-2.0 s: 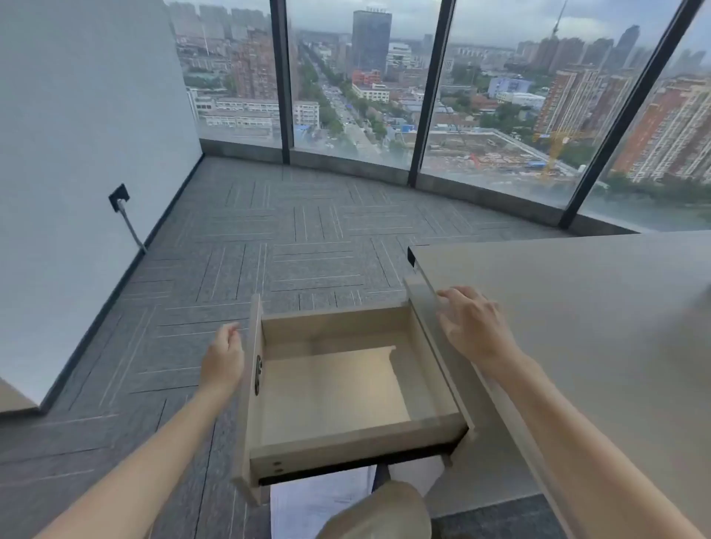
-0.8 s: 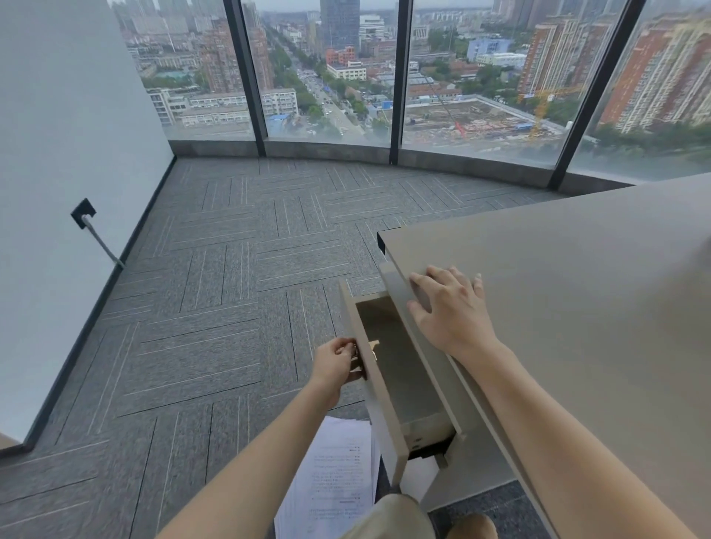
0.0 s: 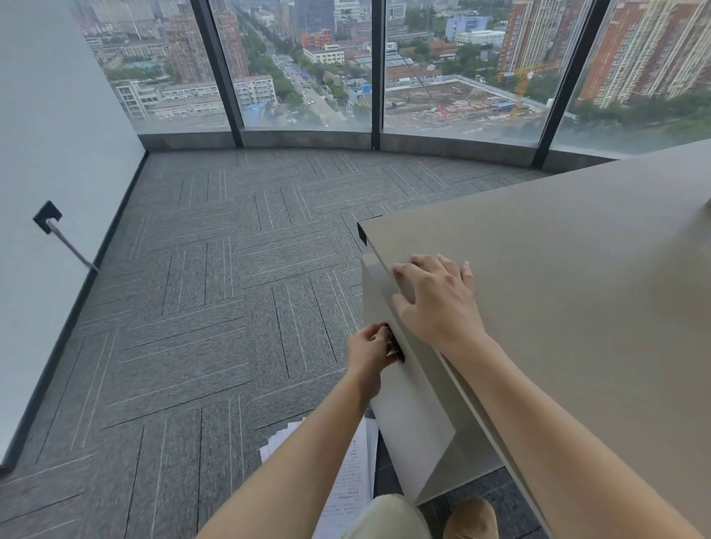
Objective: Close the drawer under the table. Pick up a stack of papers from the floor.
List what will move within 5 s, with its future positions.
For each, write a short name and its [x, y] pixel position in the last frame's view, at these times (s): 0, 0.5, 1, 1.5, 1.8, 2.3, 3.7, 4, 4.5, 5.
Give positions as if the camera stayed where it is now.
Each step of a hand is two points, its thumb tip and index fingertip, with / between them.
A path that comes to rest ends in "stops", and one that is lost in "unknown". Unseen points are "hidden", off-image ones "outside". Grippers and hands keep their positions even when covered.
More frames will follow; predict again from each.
beige wooden drawer: [404, 361] [406, 359] [406, 361] [405, 336] stops
stack of printed white papers: [339, 478] [339, 478] [339, 478] [339, 478] [339, 478] [339, 478] [339, 478] [304, 446] stops
left hand: [386, 331]/[396, 330] [390, 334]/[391, 339] [387, 335]/[394, 339] [365, 335]/[365, 346] [330, 368]/[328, 362] [241, 437]/[238, 419] [269, 477]/[267, 476] [272, 482]/[263, 480] [283, 481]/[275, 459] [283, 479]/[271, 468]
right hand: [397, 292]/[395, 267] [396, 293]/[395, 266] [397, 293]/[396, 266] [397, 296]/[395, 271] [399, 316]/[398, 293] [299, 432]/[303, 393] [341, 454]/[344, 455] [343, 459]/[365, 445] [350, 460]/[362, 443] [340, 460]/[354, 441]

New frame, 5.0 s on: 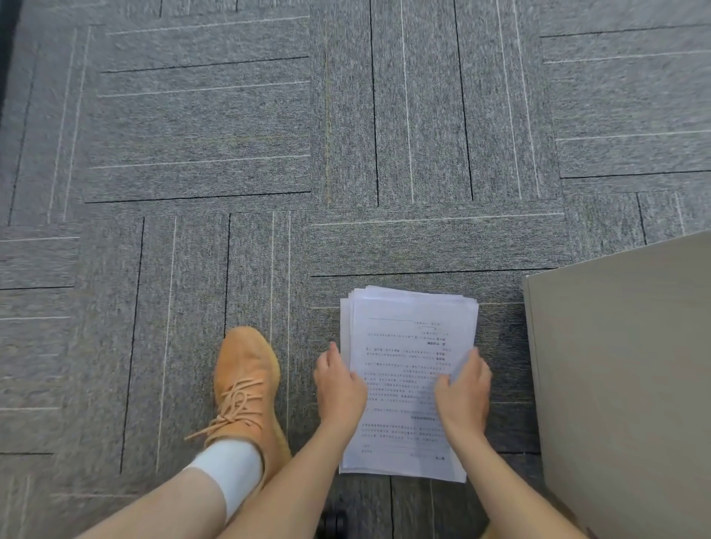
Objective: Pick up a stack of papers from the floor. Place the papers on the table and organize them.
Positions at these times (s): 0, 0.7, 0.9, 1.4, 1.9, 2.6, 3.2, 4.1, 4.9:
stack of printed white papers: [407, 382] [407, 388] [405, 391] [411, 346] hidden hidden hidden hidden hidden
left hand: [349, 373]/[331, 345] [364, 378]/[360, 366] [362, 374]/[357, 359] [310, 328]/[319, 296] unknown
right hand: [446, 375]/[474, 351] [459, 381]/[458, 369] [450, 377]/[454, 370] [483, 328]/[475, 318] unknown

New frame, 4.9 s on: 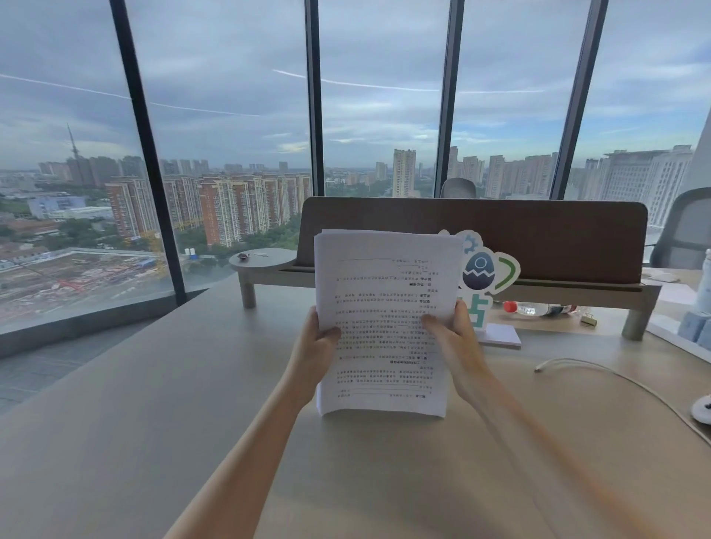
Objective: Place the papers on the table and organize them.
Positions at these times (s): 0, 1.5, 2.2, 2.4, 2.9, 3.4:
stack of printed white papers: [384, 322] [349, 326] [245, 362] [237, 363] [231, 342] [230, 339]
left hand: [334, 336]/[341, 312] [298, 360]/[301, 360] [189, 373]/[189, 358] [182, 371]/[185, 359] [178, 347]/[182, 343] [180, 345]/[186, 336]
right hand: [424, 319]/[430, 302] [395, 343]/[391, 325] [290, 363]/[282, 357] [280, 362]/[274, 363] [275, 343]/[263, 342] [267, 339]/[266, 341]

